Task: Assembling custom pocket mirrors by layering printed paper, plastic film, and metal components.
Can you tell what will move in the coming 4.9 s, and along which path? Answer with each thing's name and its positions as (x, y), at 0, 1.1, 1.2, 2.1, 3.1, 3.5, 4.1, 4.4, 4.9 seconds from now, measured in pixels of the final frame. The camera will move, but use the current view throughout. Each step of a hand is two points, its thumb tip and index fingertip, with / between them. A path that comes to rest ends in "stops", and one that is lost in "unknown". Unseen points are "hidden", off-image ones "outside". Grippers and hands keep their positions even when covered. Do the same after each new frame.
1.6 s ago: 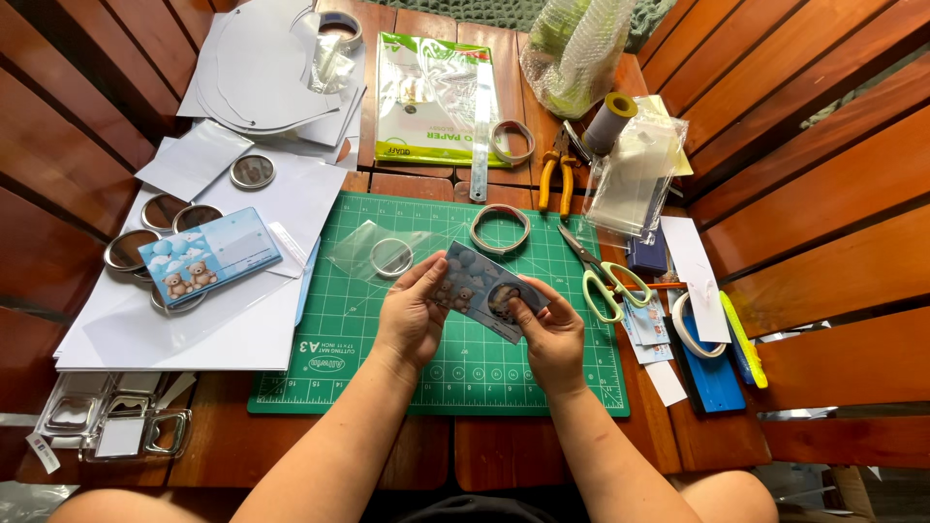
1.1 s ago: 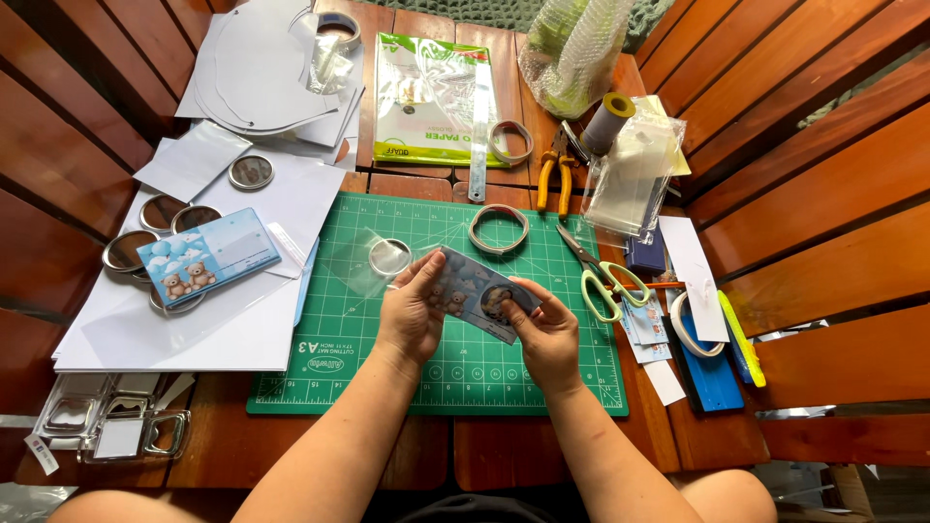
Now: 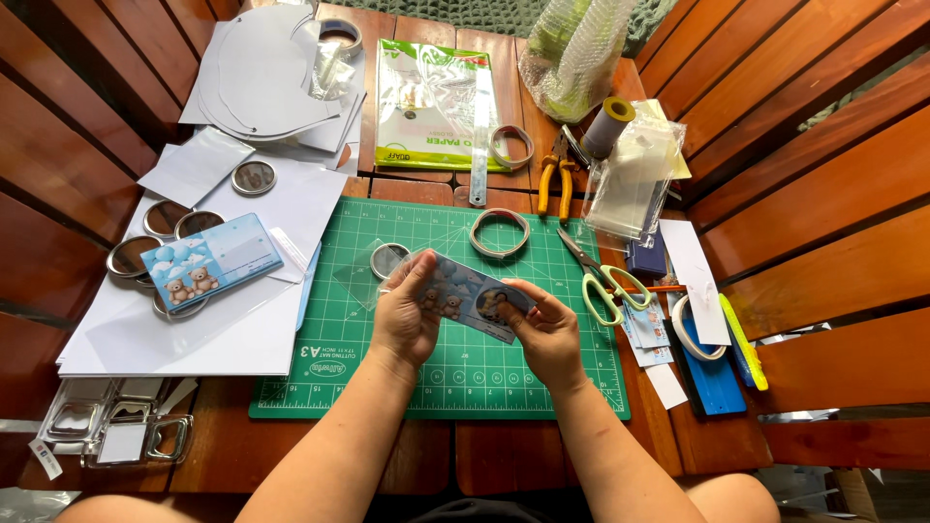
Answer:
teddy bear card with round mirror in clear sleeve: (472, 295) (478, 290) (479, 291) (473, 286) (460, 297) (456, 295) (454, 294) (451, 290) (472, 286)
left hand: (430, 255)/(430, 255) (436, 261)/(439, 253) (436, 260)/(440, 253) (434, 260)/(448, 256) (427, 259)/(426, 248) (429, 255)/(427, 251) (445, 265)/(446, 274) (458, 268)/(451, 290) (456, 305)/(408, 295)
right hand: (494, 310)/(504, 279) (506, 296)/(515, 271) (506, 297)/(515, 273) (505, 295)/(513, 277) (486, 305)/(486, 294) (481, 311)/(484, 299) (479, 310)/(481, 296) (476, 308)/(479, 295) (495, 299)/(497, 287)

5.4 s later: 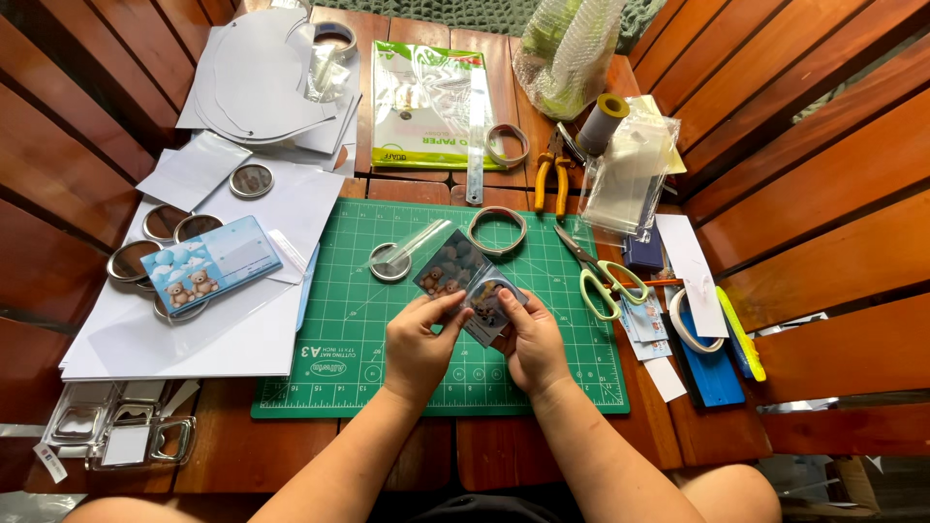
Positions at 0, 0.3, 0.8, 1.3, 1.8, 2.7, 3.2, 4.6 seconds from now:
teddy bear card with round mirror in clear sleeve: (469, 285) (468, 286) (469, 282) (450, 293) (445, 295) (418, 294) (420, 296) (416, 266)
left hand: (472, 309)/(466, 293) (461, 296)/(456, 295) (415, 284)/(400, 283) (443, 275)/(457, 244) (443, 284)/(455, 253) (439, 308)/(434, 257) (433, 303)/(430, 245) (431, 262)/(422, 257)
right hand: (503, 294)/(499, 293) (501, 295)/(501, 294) (506, 293)/(507, 285) (483, 305)/(482, 297) (480, 299)/(475, 293) (468, 318)/(470, 317) (469, 317)/(469, 314) (462, 297)/(468, 298)

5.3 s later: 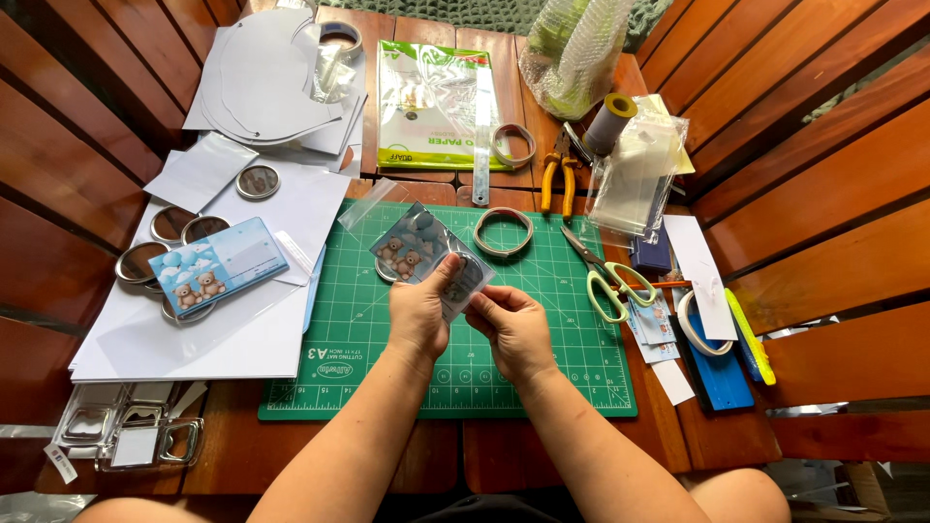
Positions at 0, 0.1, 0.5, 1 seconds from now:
left hand: (457, 250)/(445, 249) (458, 250)/(448, 251) (460, 261)/(447, 256) (471, 275)/(454, 263)

